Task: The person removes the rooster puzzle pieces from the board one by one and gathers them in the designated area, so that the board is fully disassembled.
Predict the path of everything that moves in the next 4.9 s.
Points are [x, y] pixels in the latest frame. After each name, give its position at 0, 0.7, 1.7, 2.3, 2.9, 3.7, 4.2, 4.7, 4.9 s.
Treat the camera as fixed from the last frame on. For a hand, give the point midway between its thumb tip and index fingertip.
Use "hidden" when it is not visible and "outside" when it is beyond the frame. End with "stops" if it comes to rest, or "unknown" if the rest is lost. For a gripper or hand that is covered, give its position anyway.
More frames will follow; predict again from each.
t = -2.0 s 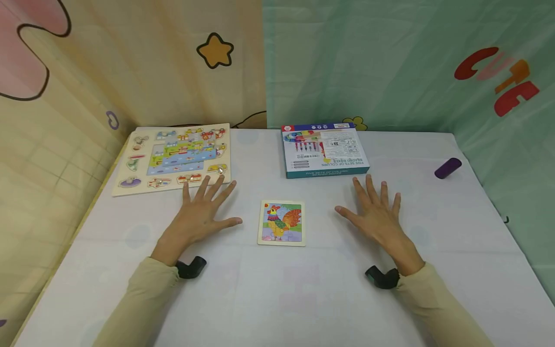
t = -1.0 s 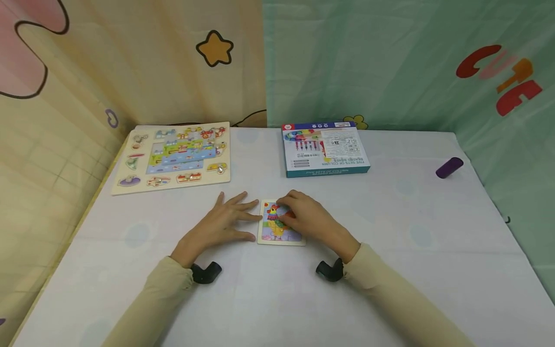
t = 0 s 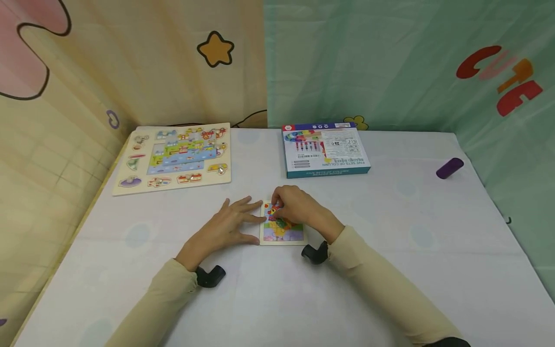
rooster head puzzle piece with sun: [271, 209] [270, 209] [270, 210] [270, 209] [271, 209] [270, 209] [271, 208] [296, 206] [308, 209]
right hand: [270, 212] [271, 212] [268, 215] [270, 215] [270, 213] [269, 206] [271, 206] [298, 205] [311, 207]

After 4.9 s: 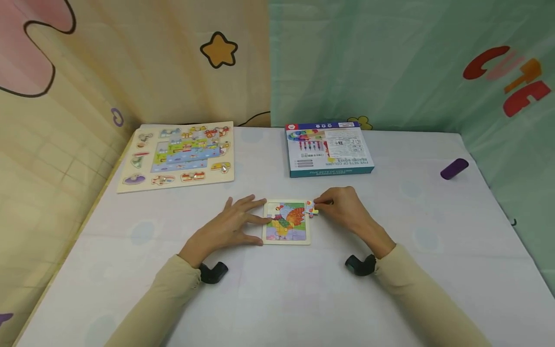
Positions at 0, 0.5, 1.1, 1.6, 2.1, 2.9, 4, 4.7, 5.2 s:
blue sky puzzle piece with red comb: [284, 207] [284, 207] [284, 207] [284, 207] [284, 207] [284, 209] [284, 209] [310, 206] [338, 210]
right hand: [313, 207] [323, 208] [324, 207] [310, 206] [280, 212] [279, 211] [286, 206] [313, 202] [341, 204]

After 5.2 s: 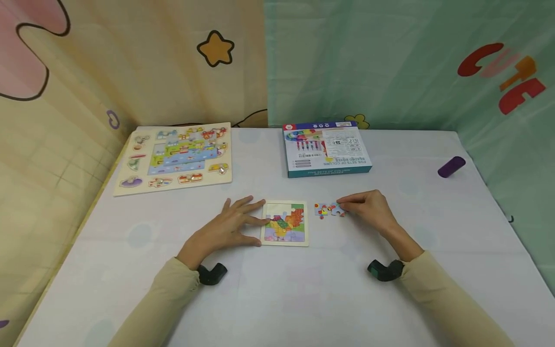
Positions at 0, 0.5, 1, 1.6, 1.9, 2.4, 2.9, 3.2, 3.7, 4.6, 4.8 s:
green and orange tail puzzle piece: [297, 210] [297, 210] [297, 210] [297, 210] [297, 210] [297, 210] [297, 211] [297, 211] [296, 212] [307, 209] [326, 209]
right hand: [339, 203] [341, 205] [340, 205] [336, 202] [316, 202] [293, 204] [292, 205] [291, 203] [290, 203] [308, 206] [326, 204]

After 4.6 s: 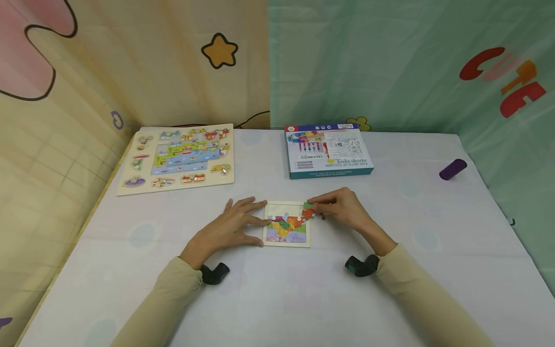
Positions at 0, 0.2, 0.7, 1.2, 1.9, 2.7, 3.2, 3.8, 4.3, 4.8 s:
green and orange tail puzzle piece: [309, 210] [327, 210] [356, 212] stops
right hand: [310, 207] [328, 205] [358, 206] [361, 207] [361, 208] [309, 213] [277, 223] stops

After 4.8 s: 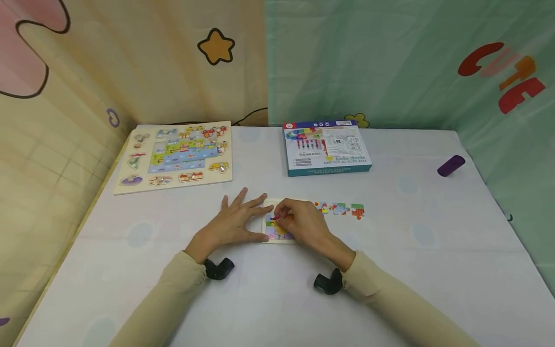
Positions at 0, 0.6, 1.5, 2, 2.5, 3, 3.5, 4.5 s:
green and purple rooster chest puzzle piece: [272, 221] [273, 222] [298, 222] [317, 225] [322, 226] [322, 226] [322, 226] hidden
right hand: [274, 219] [273, 222] [301, 221] [319, 222] [325, 223] [325, 224] [325, 224] [291, 218]

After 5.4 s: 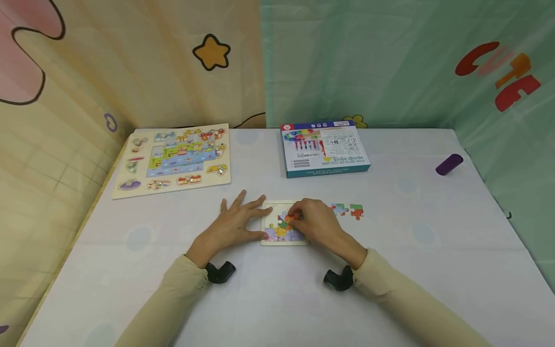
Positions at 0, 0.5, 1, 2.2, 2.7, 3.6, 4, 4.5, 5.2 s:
colorful rooster body puzzle piece: [284, 222] [284, 222] [285, 223] [333, 228] [341, 229] [340, 229] [338, 231] hidden hidden
right hand: [287, 221] [288, 221] [288, 220] [338, 224] [345, 225] [345, 223] [328, 220] [300, 223] [299, 223]

